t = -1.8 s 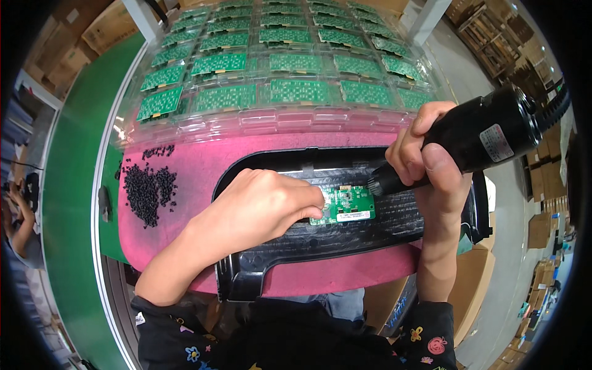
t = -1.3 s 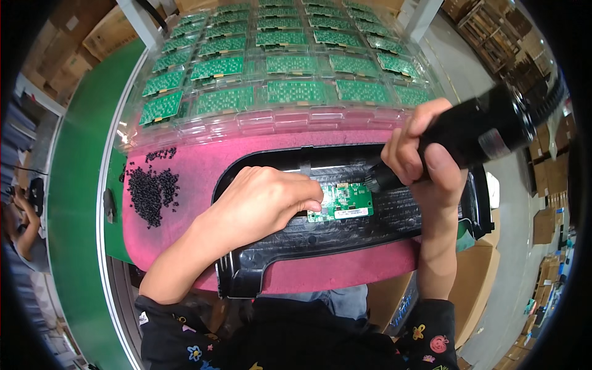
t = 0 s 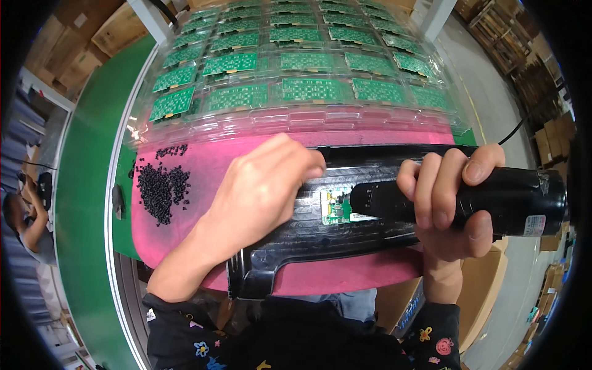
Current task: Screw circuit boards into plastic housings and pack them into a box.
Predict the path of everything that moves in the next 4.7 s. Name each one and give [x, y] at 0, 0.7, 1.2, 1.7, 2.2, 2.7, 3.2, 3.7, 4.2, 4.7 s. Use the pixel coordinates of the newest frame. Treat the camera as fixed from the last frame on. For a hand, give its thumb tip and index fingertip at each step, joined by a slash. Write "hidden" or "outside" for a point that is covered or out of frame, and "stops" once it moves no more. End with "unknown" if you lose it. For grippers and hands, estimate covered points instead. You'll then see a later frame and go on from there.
black electric screwdriver: [458, 200] [432, 140] [424, 132] [419, 132] [440, 163] [457, 189] [433, 192] [427, 187] [463, 204] [495, 199]
left hand: [310, 173]/[313, 167] [311, 178]/[309, 171] [311, 179]/[310, 171] [314, 186]/[314, 177] [315, 191]/[314, 182] [330, 203]/[329, 191] [323, 185]/[325, 173] [327, 177]/[308, 176] [331, 214]/[327, 201] [335, 238]/[335, 169]
right hand: [493, 224]/[476, 167] [373, 150]/[382, 112] [370, 131]/[370, 109] [349, 146]/[352, 115] [445, 157]/[415, 131] [494, 204]/[447, 164] [385, 222]/[386, 171] [339, 255]/[339, 199] [533, 212]/[496, 178] [529, 218]/[490, 173]

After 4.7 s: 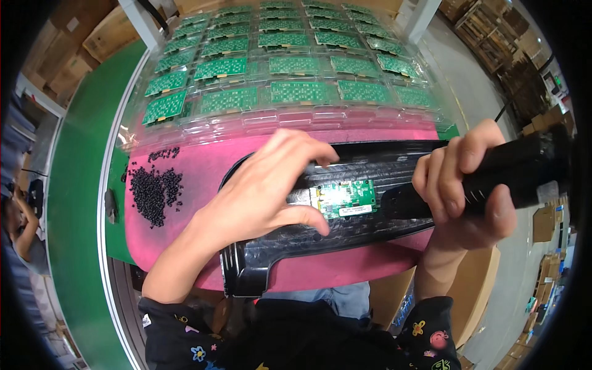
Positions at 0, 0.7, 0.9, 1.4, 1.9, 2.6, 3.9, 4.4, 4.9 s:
black electric screwdriver: [476, 183] [466, 174] [464, 169] [459, 146] [435, 133] stops
black plastic housing: [350, 201] [344, 202] [343, 201] [350, 223] [388, 196] [55, 251] [72, 287] stops
green circuit board: [346, 199] [343, 199] [343, 199] [346, 221] [344, 218] hidden [74, 289] stops
black plastic housing: hidden hidden hidden hidden [451, 291] [409, 274] [412, 223] [361, 218] [356, 222]
green circuit board: [165, 107] [165, 107] [165, 107] [165, 107] [165, 107] hidden [163, 118] [148, 109] [347, 205]
left hand: [325, 231]/[322, 165] [284, 151]/[280, 137] [282, 151]/[282, 132] [297, 185]/[287, 172] [261, 181]/[263, 169] [45, 280]/[47, 262] [156, 134]/[164, 87] [149, 129]/[133, 73] [351, 212]/[362, 156]
right hand: [509, 193]/[468, 158] [470, 184]/[442, 159] [453, 181]/[430, 158] [493, 123]/[479, 115] [513, 208]/[528, 207] [387, 272]/[385, 275] [433, 262]/[440, 263] [375, 271]/[398, 252] [386, 212]/[395, 189]

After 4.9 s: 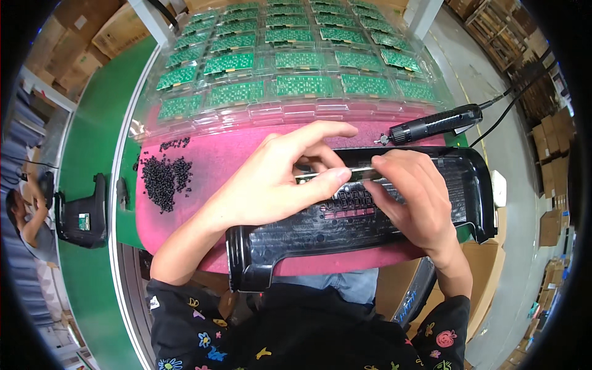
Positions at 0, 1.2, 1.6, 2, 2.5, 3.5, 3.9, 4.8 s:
black electric screwdriver: [435, 124] [435, 124] [435, 124] [435, 124] [420, 92] [400, 118] [385, 138] [400, 157]
green circuit board: [335, 172] [346, 205] [347, 203] [344, 194] stops
handful of small black screws: hidden hidden hidden hidden hidden hidden [297, 189] [317, 200]
left hand: [337, 176]/[350, 129] [312, 225]/[317, 189] [318, 220]/[320, 182] [191, 144]/[184, 135] [185, 151]/[185, 145] [309, 169]/[313, 155] [312, 178]/[321, 171] [312, 201]/[320, 199]
right hand: [375, 184]/[377, 155] [379, 221]/[375, 182] [382, 223]/[378, 170] [465, 133]/[472, 106] [422, 82]/[473, 68] [460, 93]/[432, 68] [489, 175]/[461, 103] [484, 231]/[482, 143]

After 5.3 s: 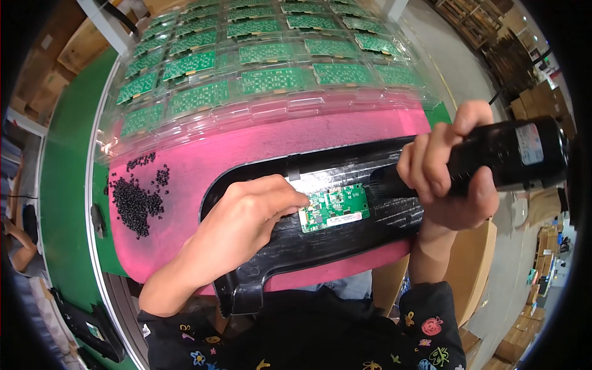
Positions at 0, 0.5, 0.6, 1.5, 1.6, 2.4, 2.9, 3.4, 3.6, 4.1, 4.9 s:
black electric screwdriver: [472, 162] [466, 147] [460, 142] [433, 243] [430, 247] [420, 182] [419, 158] [405, 131] [428, 179] [435, 203] [419, 195]
left hand: [292, 211]/[304, 201] [277, 219]/[310, 205] [276, 220]/[309, 205] [303, 218]/[314, 199] [301, 219]/[313, 199] [291, 205]/[289, 197] [282, 196]/[280, 191] [281, 198]/[278, 192] [295, 204]/[295, 194] [305, 213]/[305, 204] [287, 204]/[292, 190]
right hand: [497, 180]/[462, 117] [458, 160]/[425, 114] [448, 154]/[413, 110] [510, 338]/[533, 190] [496, 351]/[529, 215] [499, 204]/[430, 107] [409, 183]/[363, 103] [349, 167]/[319, 80] [484, 201]/[426, 95] [507, 239]/[478, 139] [344, 297]/[313, 196]

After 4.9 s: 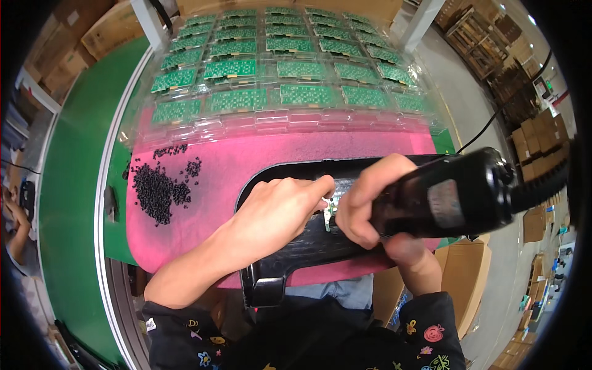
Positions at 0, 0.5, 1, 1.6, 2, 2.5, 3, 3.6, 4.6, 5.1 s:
black electric screwdriver: [430, 199] [449, 226] [466, 224] [467, 197] [465, 197] [434, 135] [420, 139] stops
black plastic housing: [356, 215] [356, 215] [356, 215] [356, 215] [356, 215] [356, 215] [362, 209] [384, 216] [55, 240] [68, 279]
green circuit board: [335, 215] [335, 215] [335, 215] [335, 215] [335, 215] [335, 215] [342, 210] [351, 231] [167, 280] [71, 284]
black plastic housing: hidden hidden hidden hidden hidden hidden hidden [513, 294] [404, 272] [421, 272]
left hand: [313, 206]/[320, 193] [330, 227]/[341, 208] [343, 235]/[355, 202] [321, 238]/[345, 193] [353, 264]/[374, 245] outside [239, 231]/[218, 250] [257, 318]/[279, 286] [49, 259]/[57, 239] [128, 151]/[132, 138]
right hand: [394, 252]/[358, 185] [492, 256]/[475, 187] [510, 258]/[496, 189] [485, 209]/[465, 163] [463, 214]/[440, 155] [461, 133]/[448, 130] [434, 318]/[439, 318] [471, 338]/[477, 346] [395, 286]/[415, 284] [408, 283]/[411, 286]

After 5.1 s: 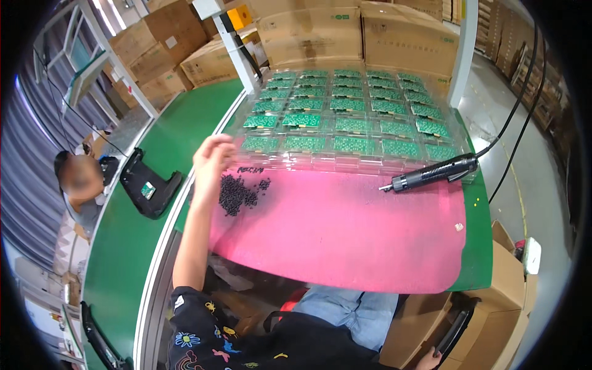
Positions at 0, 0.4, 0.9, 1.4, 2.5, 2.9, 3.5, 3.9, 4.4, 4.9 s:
black plastic housing: [451, 338] [529, 284] [385, 237] [373, 237] stops
green circuit board: [432, 128] [432, 128] [432, 128] [432, 128] [366, 208] [370, 195] [367, 231] [367, 230] [367, 228] [371, 226]
left hand: [229, 148]/[234, 142] [344, 176]/[349, 146] [330, 201]/[334, 191] [322, 192]/[324, 185] [340, 213]/[355, 173] [342, 207]/[347, 168] [336, 240]/[346, 212] [337, 241]/[346, 212] [340, 238]/[347, 208] [269, 175]/[263, 168]
right hand: [434, 347]/[437, 352] [490, 332]/[506, 324] [398, 235]/[377, 212] [432, 148]/[429, 127] [371, 195]/[372, 190] [396, 216]/[400, 174] [390, 252]/[394, 219] [389, 249]/[394, 217] [392, 249]/[395, 211] [462, 160]/[467, 146]

